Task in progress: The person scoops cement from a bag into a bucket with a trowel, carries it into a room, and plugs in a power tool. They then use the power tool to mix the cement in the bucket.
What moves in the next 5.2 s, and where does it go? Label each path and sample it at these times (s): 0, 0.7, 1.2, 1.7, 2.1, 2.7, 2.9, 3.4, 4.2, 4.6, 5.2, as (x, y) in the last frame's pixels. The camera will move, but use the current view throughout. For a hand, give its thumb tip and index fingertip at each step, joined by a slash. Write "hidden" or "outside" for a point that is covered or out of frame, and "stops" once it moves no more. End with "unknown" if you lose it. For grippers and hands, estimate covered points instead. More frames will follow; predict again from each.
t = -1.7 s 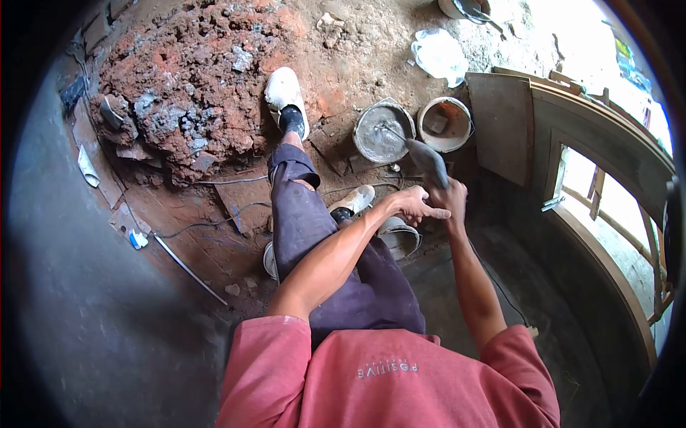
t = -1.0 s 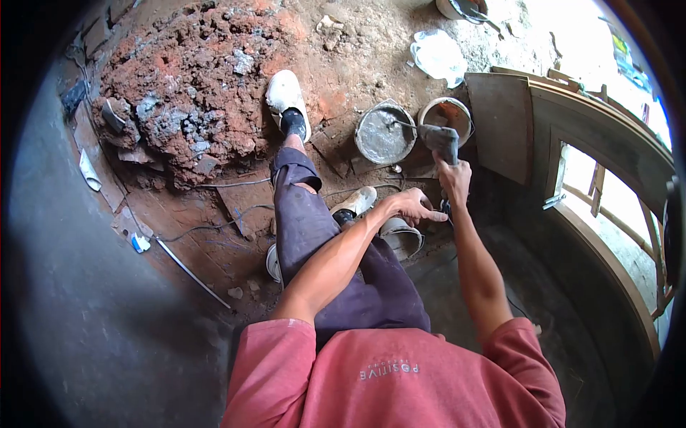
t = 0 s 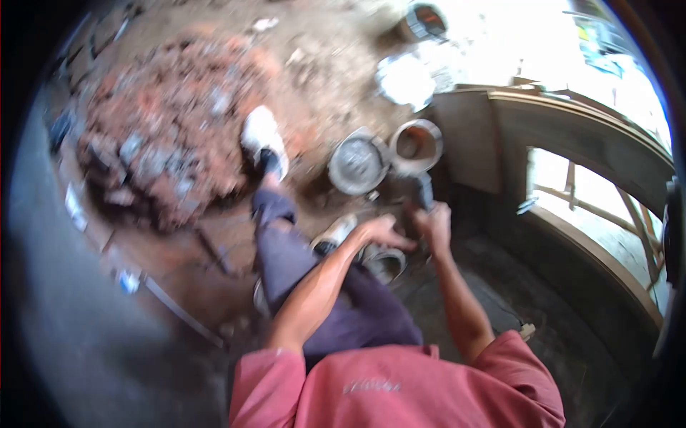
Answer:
grey corded drill with mixing paddle: (416, 189) (395, 193) (399, 200) (399, 194) (396, 192) (385, 190) stops
left hand: (413, 247)/(393, 244) (408, 248)/(388, 242) (408, 255)/(386, 247) (407, 256)/(385, 249) (409, 232)/(385, 237) (401, 193)/(397, 210) (402, 195)/(397, 206) (401, 196)/(397, 202) (405, 201)/(403, 207) stops
right hand: (410, 201)/(416, 210) (394, 206)/(402, 210) (400, 218)/(407, 221) (401, 209)/(409, 213) (396, 207)/(406, 211) (395, 203)/(399, 206) (393, 207)/(397, 208) (396, 209)/(401, 205) (392, 216)/(402, 211) stops

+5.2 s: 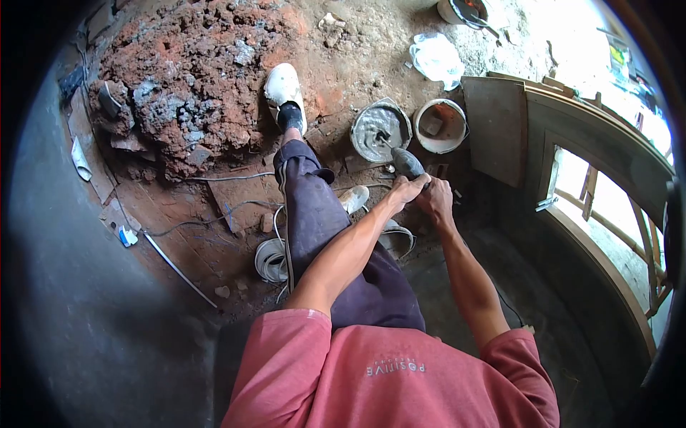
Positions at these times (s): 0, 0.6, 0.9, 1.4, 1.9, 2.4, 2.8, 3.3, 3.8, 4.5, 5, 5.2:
grey corded drill with mixing paddle: (408, 165) (411, 163) (412, 161) (413, 162) (414, 162) (416, 160) (418, 161) (419, 162) (416, 160) (417, 149) (427, 149) (425, 147)
left hand: (428, 174)/(422, 182) (430, 173)/(421, 181) (435, 173)/(428, 181) (434, 174)/(421, 182) (432, 175)/(418, 178) (431, 176)/(416, 177) (431, 173)/(413, 180) (428, 182)/(413, 194) (427, 173)/(416, 179) (427, 163)/(421, 170) (423, 160)/(415, 178) (422, 160)/(412, 179)
right hand: (416, 187)/(422, 182) (413, 186)/(424, 182) (417, 183)/(427, 184) (422, 180)/(427, 185) (424, 181)/(428, 182) (424, 180)/(428, 181) (424, 180)/(430, 184) (425, 184)/(428, 186) (422, 182)/(427, 184) (422, 167)/(427, 173) (426, 161)/(435, 170) (424, 160)/(435, 166)

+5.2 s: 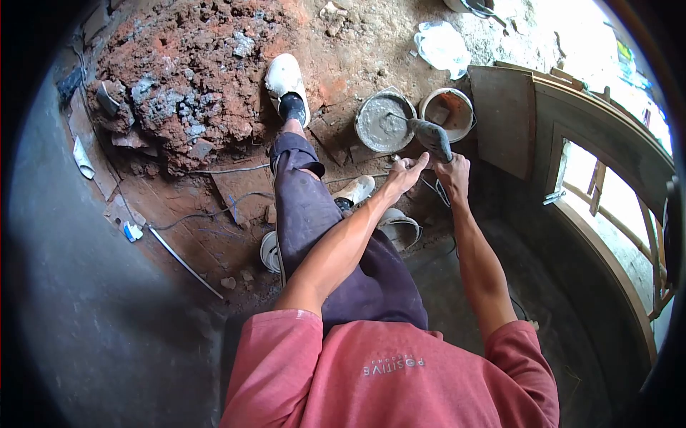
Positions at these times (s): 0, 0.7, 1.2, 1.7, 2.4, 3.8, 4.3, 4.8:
left hand: (427, 151)/(418, 170) (426, 152)/(414, 171) (421, 153)/(415, 173) (417, 152)/(415, 175) (415, 149)/(414, 172) (423, 140)/(427, 158) (426, 145)/(417, 169) (427, 148)/(422, 170)
right hand: (430, 150)/(441, 157) (436, 151)/(445, 158) (433, 162)/(443, 168) (427, 163)/(436, 168) (425, 164)/(435, 168) (425, 159)/(434, 164) (429, 161)/(438, 167) (426, 165)/(436, 170)

